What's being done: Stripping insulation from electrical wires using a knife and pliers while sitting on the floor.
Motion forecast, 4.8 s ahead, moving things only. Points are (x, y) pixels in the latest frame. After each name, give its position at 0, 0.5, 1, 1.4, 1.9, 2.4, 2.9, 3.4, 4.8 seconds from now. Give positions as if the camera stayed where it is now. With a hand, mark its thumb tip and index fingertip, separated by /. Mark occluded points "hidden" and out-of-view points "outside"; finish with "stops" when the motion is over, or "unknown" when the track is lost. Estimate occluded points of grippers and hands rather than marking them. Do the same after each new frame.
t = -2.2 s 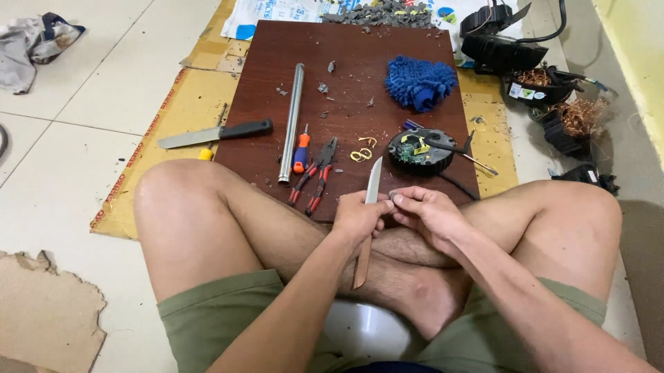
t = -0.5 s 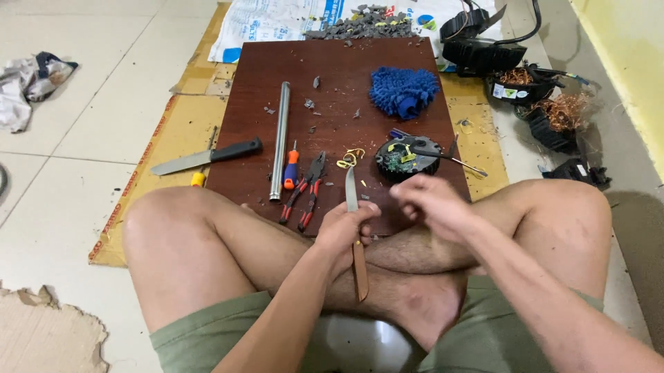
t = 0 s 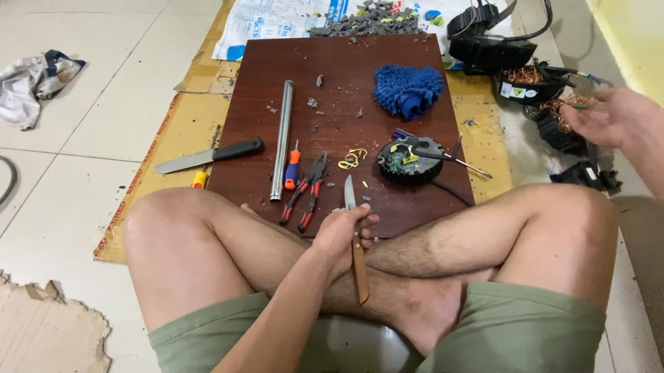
wooden-handled knife: (356, 238) (354, 237) (343, 245) (344, 245) (321, 228) (325, 210) stops
small copper-wound coil: (362, 152) (362, 152) (370, 167) (377, 180) (387, 198) (370, 224) (370, 221) (373, 215) (372, 224)
left hand: (363, 207)/(364, 211) (349, 198)/(360, 209) (333, 209)/(351, 214) (338, 206)/(351, 216) (331, 183)/(314, 175) (366, 225)/(375, 214) (364, 218)/(369, 209) (361, 215)/(353, 192) (368, 233)/(370, 214)
right hand: (600, 94)/(587, 98) (456, 134)/(448, 137) (362, 165)/(360, 165) (352, 168)/(351, 173) (391, 204)/(386, 205) (369, 228)/(368, 233) (374, 224)/(374, 226) (374, 221)/(373, 219) (377, 227)/(370, 226)

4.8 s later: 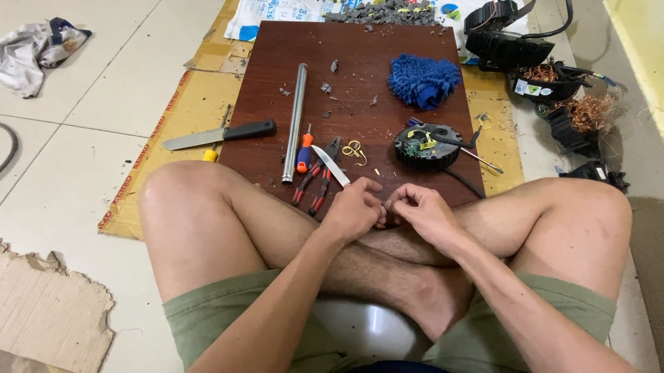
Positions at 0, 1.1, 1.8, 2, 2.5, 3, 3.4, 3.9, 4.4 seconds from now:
small copper-wound coil: (386, 206) (394, 202) (385, 202) (374, 191) (376, 193) (378, 196) (363, 185) (367, 187) (371, 189)
long thin copper wire: hidden hidden (397, 199) (389, 190) (402, 185) (417, 179) (398, 182) hidden hidden
left hand: (382, 215)/(384, 198) (388, 211)/(385, 206) (384, 208)/(383, 203) (373, 191)/(372, 192) (316, 157)/(313, 157) (372, 195)/(375, 194) (357, 180)/(357, 181) (326, 160)/(323, 161) (363, 190)/(364, 186)
right hand: (391, 210)/(385, 209) (398, 194)/(392, 202) (411, 186)/(410, 186) (406, 176)/(413, 176) (604, 135)/(599, 132) (394, 206)/(385, 201) (433, 175)/(432, 187) (651, 138)/(644, 141) (389, 192)/(382, 204)

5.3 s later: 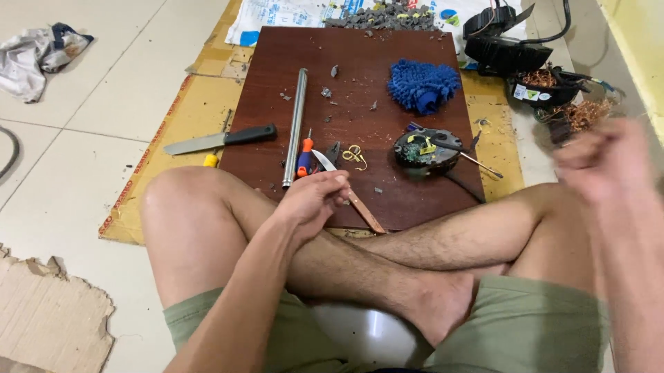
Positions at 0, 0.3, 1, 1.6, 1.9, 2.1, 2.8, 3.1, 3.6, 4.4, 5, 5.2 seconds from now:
small copper-wound coil: (345, 178) hidden hidden (363, 194) (363, 199) (374, 201) (410, 207) (409, 196) (400, 203) (407, 186) hidden hidden
long thin copper wire: hidden hidden (385, 258) (392, 220) (387, 235) (388, 232) (370, 224) (361, 240) (371, 241) (380, 229) (380, 229) (376, 226)
left hand: (341, 179)/(350, 174) (349, 187)/(357, 183) (373, 191)/(376, 199) (360, 191)/(363, 201) (354, 190)/(357, 200) (344, 176)/(344, 186) (334, 166)/(336, 167) (359, 175)/(351, 182) (394, 213)/(374, 202) (381, 198)/(382, 196) (363, 178)/(370, 182) (363, 179)/(369, 184)
right hand: (602, 126)/(611, 135) (578, 104)/(593, 119) (329, 249)/(337, 257) (413, 189)/(408, 173) (360, 228)/(361, 203) (374, 207)/(376, 220) (409, 205)/(401, 202) (410, 199)/(401, 189) (406, 201)/(402, 194) (409, 188)/(408, 179) (556, 129)/(554, 126) (587, 130)/(582, 126)

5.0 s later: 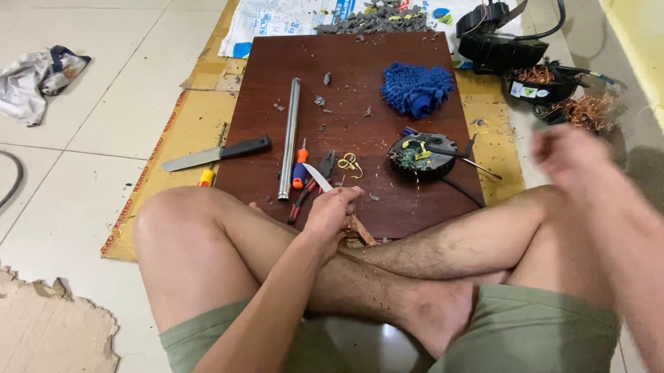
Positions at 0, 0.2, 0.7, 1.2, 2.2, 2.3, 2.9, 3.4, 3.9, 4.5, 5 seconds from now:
long thin copper wire: (373, 243) (369, 240) (352, 229) (388, 252) (347, 234) (336, 224) (377, 232) (386, 237) hidden hidden hidden
left hand: (354, 192)/(362, 195) (354, 193)/(360, 197) (331, 188)/(341, 192) (390, 233)/(398, 240) (310, 185)/(314, 210) (298, 178)/(304, 204) (377, 194)/(380, 203) (384, 203)/(380, 229) (390, 205)/(381, 207) (347, 200)/(341, 201) (369, 227)/(354, 222)
right hand: (554, 132)/(551, 129) (586, 132)/(581, 128) (353, 282)/(361, 244) (381, 206)/(377, 201) (352, 247)/(351, 259) (362, 265)/(369, 285) (375, 208)/(359, 218) (396, 232)/(406, 240) (406, 220)/(363, 227) (471, 175)/(458, 186) (642, 151)/(599, 136)

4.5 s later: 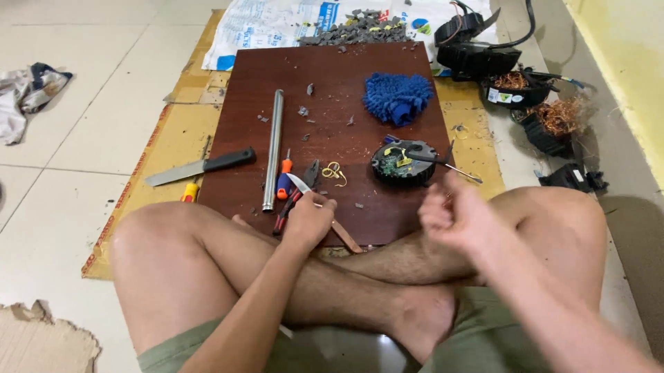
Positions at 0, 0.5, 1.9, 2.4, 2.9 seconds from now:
wooden-handled knife: (324, 213) (326, 207) (249, 174) stops
long blue-handled screwdriver: (434, 159) (434, 159) (422, 151) (447, 147) (368, 210)
left hand: (333, 203)/(327, 204) (355, 229)/(340, 225) (289, 184)/(286, 180) (330, 206)/(326, 202) (346, 219)/(336, 202)
right hand: (453, 173)/(441, 185) (614, 145)/(574, 131) (457, 158)/(456, 152) (462, 172)/(473, 171) (385, 211)/(396, 213)

